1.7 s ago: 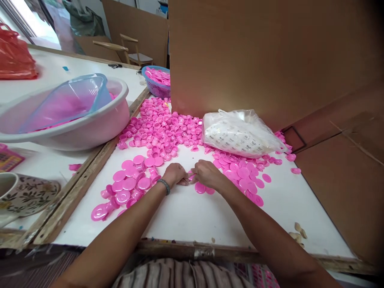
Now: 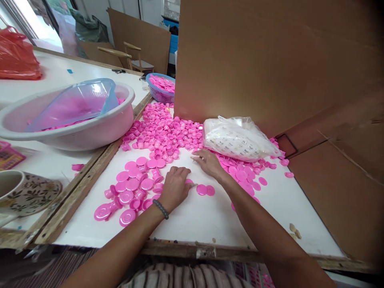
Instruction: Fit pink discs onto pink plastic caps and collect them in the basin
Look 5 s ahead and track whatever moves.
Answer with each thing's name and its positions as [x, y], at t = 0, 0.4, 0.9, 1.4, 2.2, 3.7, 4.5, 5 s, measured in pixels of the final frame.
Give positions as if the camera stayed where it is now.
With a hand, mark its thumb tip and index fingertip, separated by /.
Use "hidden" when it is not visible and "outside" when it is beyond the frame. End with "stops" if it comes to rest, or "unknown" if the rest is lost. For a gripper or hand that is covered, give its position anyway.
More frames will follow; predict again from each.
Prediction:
pink cap with disc: [189, 182] [178, 184] [164, 185] stops
pink disc: [202, 190] [202, 190] [198, 180] stops
pink disc: [210, 190] [210, 190] [210, 190] [196, 193] [197, 196] [195, 205] [185, 205] [174, 201]
pink disc: hidden hidden hidden hidden hidden [211, 190] [210, 191] [193, 193]
left hand: [193, 183]/[191, 176] [194, 187]/[190, 183] [197, 188]/[197, 188] [195, 197]/[196, 190] [195, 196]/[195, 191] [193, 204]/[188, 198] [183, 202]/[182, 200] [177, 196]/[177, 195]
right hand: [192, 159]/[191, 156] [199, 164]/[198, 167] [209, 179]/[209, 184] [203, 194]/[196, 197] [202, 194]/[196, 193] [195, 206]/[192, 200] [204, 198]/[203, 193] [176, 154]/[178, 156]

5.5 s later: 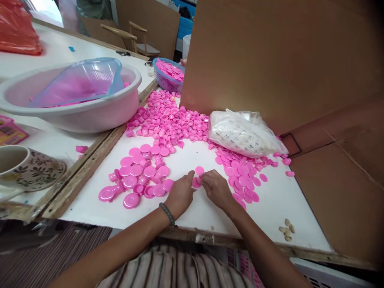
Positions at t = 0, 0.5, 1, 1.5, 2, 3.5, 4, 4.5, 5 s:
pink disc: [196, 182] [195, 183] [197, 192] [198, 192] [199, 190] [184, 185] [178, 182] [172, 178] [172, 178]
left hand: [192, 187]/[196, 175] [191, 186]/[194, 172] [198, 187]/[195, 185] [197, 192]/[192, 185] [198, 193]/[192, 186] [180, 181]/[182, 181] [191, 177]/[190, 178] [200, 172]/[202, 171] [199, 181]/[200, 172]
right hand: [204, 179]/[201, 185] [201, 184]/[197, 188] [203, 184]/[200, 189] [195, 197]/[196, 193] [196, 195]/[198, 192] [188, 168]/[183, 165] [195, 154]/[196, 157] [199, 150]/[195, 144] [212, 172]/[209, 174]

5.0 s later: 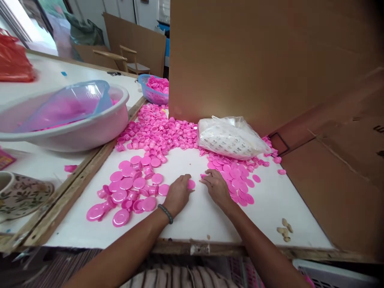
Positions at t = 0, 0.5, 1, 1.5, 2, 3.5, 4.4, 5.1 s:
pink disc: [191, 185] [191, 182] [191, 184] [195, 190] [196, 194] [198, 193] [179, 207] [179, 207]
pile of assembled pink caps: [128, 189] [128, 189] [128, 189] [128, 189] [128, 189] [128, 189] [129, 185] [143, 188]
left hand: [192, 189]/[192, 180] [190, 186]/[191, 175] [188, 189]/[192, 175] [196, 184]/[193, 184] [194, 189]/[193, 183] [199, 189]/[192, 187] [158, 182]/[155, 175] [86, 126]/[76, 113]
right hand: [203, 179]/[201, 181] [196, 184]/[188, 185] [196, 190]/[188, 184] [200, 184]/[195, 183] [196, 191]/[194, 194] [197, 196]/[196, 189] [176, 175]/[171, 173] [128, 179]/[122, 177]

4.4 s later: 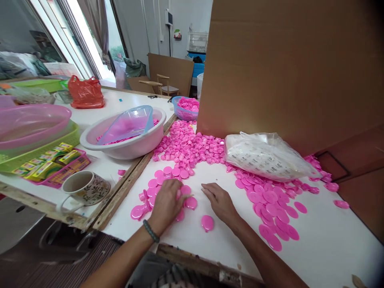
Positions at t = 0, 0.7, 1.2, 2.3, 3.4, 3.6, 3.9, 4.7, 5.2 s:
translucent blue scoop: [128, 125] [128, 125] [129, 120] [278, 211] [231, 218] [230, 214] [228, 210] [228, 211] [216, 207]
pile of assembled pink caps: [161, 192] [170, 197] [170, 197] [163, 193] [211, 211] [210, 209] [215, 207] [212, 212] [201, 207]
left hand: [188, 193]/[185, 186] [142, 142]/[135, 133] [115, 121]/[107, 131] [156, 205]/[156, 173] [184, 185]/[181, 170] [191, 205]/[191, 186] [209, 231]/[212, 197] [164, 175]/[164, 160] [168, 186]/[170, 173]
right hand: [204, 189]/[199, 186] [163, 187]/[158, 184] [196, 214]/[188, 206] [324, 228]/[320, 236] [254, 235]/[250, 234] [249, 230]/[246, 231] [243, 225]/[242, 225] [246, 226]/[245, 229] [235, 220]/[233, 220]

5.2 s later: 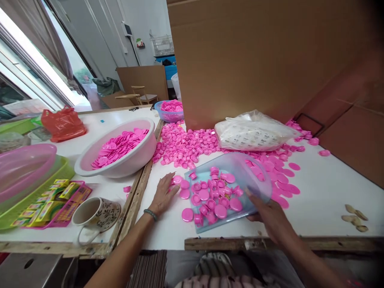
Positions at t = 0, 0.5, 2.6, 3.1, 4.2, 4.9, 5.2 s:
translucent blue scoop: [227, 190] [220, 187] hidden [238, 133] [121, 138] stops
left hand: [178, 187]/[176, 174] [190, 168]/[197, 165] [242, 228]/[232, 214] [192, 214]/[190, 208] unknown
right hand: [246, 194]/[244, 196] [240, 200]/[238, 191] unknown

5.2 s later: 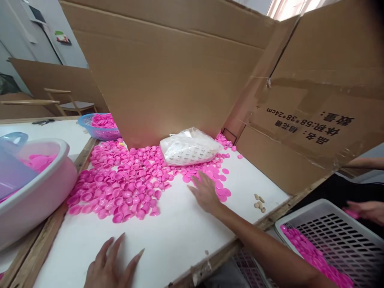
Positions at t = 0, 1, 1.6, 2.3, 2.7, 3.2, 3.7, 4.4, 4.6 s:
pink plastic cap: hidden [145, 225] [148, 218] [152, 235] [152, 234] [152, 233] [152, 235] [148, 244] [149, 246]
right hand: [190, 186]/[190, 174] [167, 215]/[168, 214] [151, 224]/[143, 219] [159, 234]/[155, 239] [159, 237]/[155, 240] [159, 228]/[155, 234] [159, 234]/[154, 238] [148, 251]/[147, 244] [150, 248]/[144, 240]

